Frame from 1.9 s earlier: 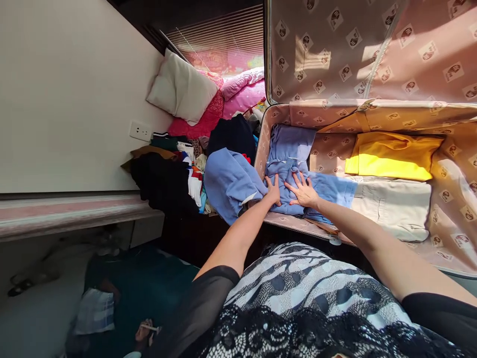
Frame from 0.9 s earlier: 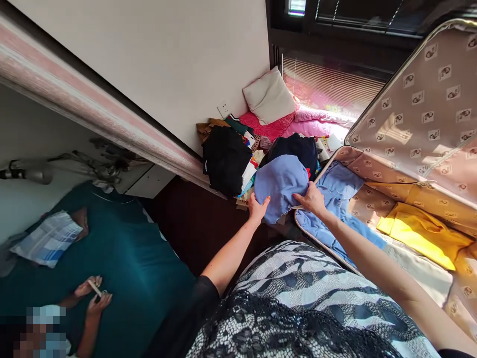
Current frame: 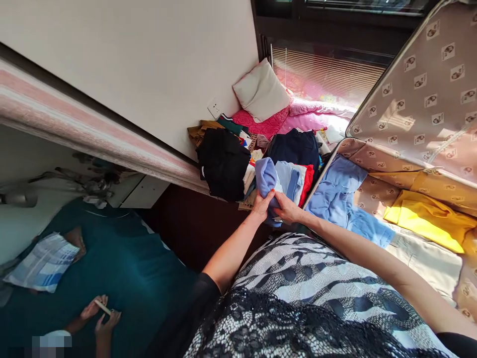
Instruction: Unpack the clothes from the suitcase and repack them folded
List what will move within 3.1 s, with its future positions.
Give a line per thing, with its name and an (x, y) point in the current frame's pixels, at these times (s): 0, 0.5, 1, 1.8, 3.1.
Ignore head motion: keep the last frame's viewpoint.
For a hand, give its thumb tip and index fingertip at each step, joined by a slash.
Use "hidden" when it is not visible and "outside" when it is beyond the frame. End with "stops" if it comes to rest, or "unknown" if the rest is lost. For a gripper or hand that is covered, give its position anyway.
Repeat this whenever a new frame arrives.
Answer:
periwinkle blue top with white trim: (267, 179) (283, 187) (281, 191) stops
small black garment: (223, 160) (223, 160) (212, 144) (297, 153) (382, 195)
left hand: (276, 187)/(271, 185) (252, 171)/(237, 154) (196, 131)/(193, 130) (273, 133)/(271, 122) (341, 242)/(346, 239)
right hand: (277, 211)/(268, 198) (304, 193)/(309, 178) (315, 192)/(320, 182) (310, 177)/(302, 173) (384, 198)/(393, 199)

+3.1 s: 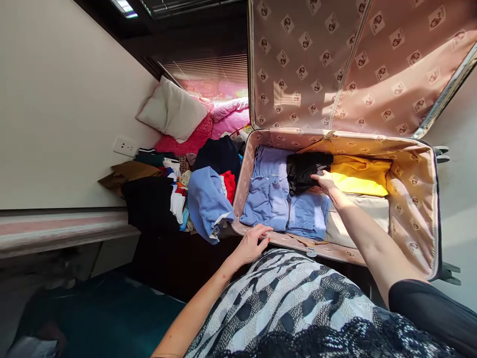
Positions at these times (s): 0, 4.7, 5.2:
small black garment: (307, 170) outside (378, 258)
right hand: (306, 173)/(315, 171) outside/(393, 294) outside

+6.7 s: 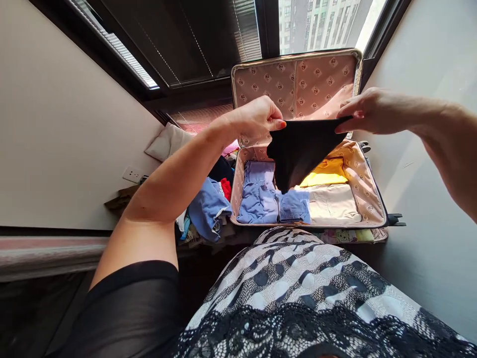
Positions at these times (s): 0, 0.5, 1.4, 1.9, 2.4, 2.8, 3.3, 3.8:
small black garment: (300, 149) (293, 180) (292, 202) (294, 201) (288, 180) (287, 176) (290, 173) (286, 172)
left hand: (277, 113)/(274, 119) (280, 152)/(279, 152) (285, 206)/(281, 202) (285, 209)/(283, 204) (273, 212)/(273, 210) (272, 214)/(274, 212) (262, 209)/(265, 209) (171, 215)/(172, 211)
right hand: (337, 127)/(341, 115) (306, 150)/(306, 151) (300, 198)/(306, 198) unknown

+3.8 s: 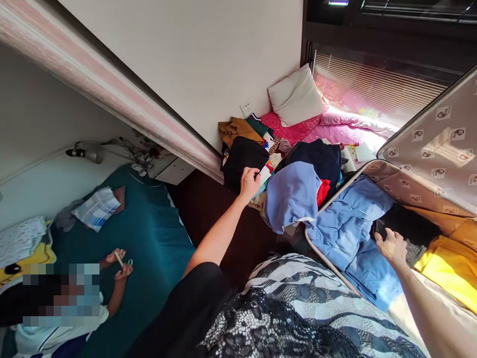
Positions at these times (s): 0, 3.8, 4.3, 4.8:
periwinkle blue top with white trim: (292, 195) hidden (317, 207) (452, 210)
right hand: (375, 231)/(378, 226) (297, 187)/(295, 182) (342, 218)/(344, 202) (472, 265)/outside

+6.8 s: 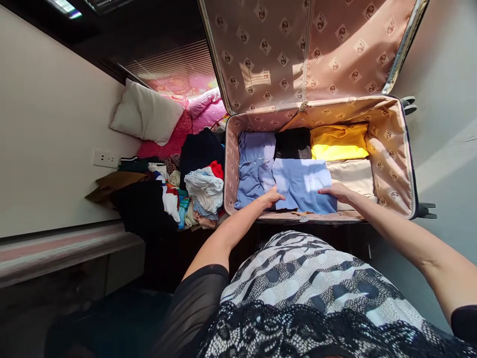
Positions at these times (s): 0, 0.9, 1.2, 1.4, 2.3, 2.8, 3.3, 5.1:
folded black garment: (142, 209) (142, 209) (142, 209) (142, 209) (142, 209) (142, 209) (142, 209) (214, 205)
left hand: (287, 201)/(285, 188) (281, 204)/(281, 198) (280, 204)/(277, 196) (277, 200)/(271, 192) (285, 192)/(284, 182) (216, 220)/(217, 216) (159, 211)/(134, 207) (186, 208)/(198, 206)
right hand: (317, 192)/(318, 186) (312, 196)/(311, 192) (317, 197)/(316, 193) (321, 201)/(320, 190) (308, 204)/(299, 185) (215, 188)/(210, 174) (211, 198)/(207, 190) (219, 195)/(222, 194)

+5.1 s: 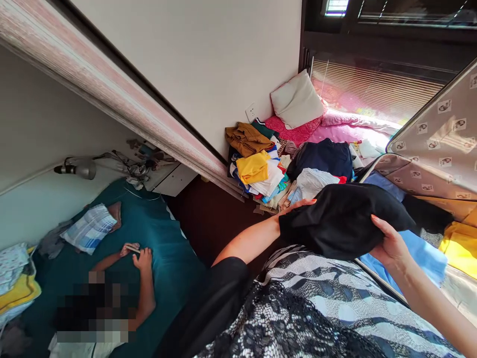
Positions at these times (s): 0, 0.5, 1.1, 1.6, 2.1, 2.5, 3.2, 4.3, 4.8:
folded black garment: (344, 219) outside (471, 241) outside (432, 221) (422, 218) (433, 218) stops
left hand: (312, 199)/(314, 204) (317, 204)/(332, 209) (362, 210)/(363, 215) outside/(469, 235) (412, 217)/(402, 196) (422, 235)/(420, 218) (386, 231)/(383, 233) (304, 198)/(303, 198) (301, 198)/(297, 196)
right hand: (366, 218)/(359, 216) outside outside outside (428, 244)/(433, 245) (412, 229)/(419, 221) unknown

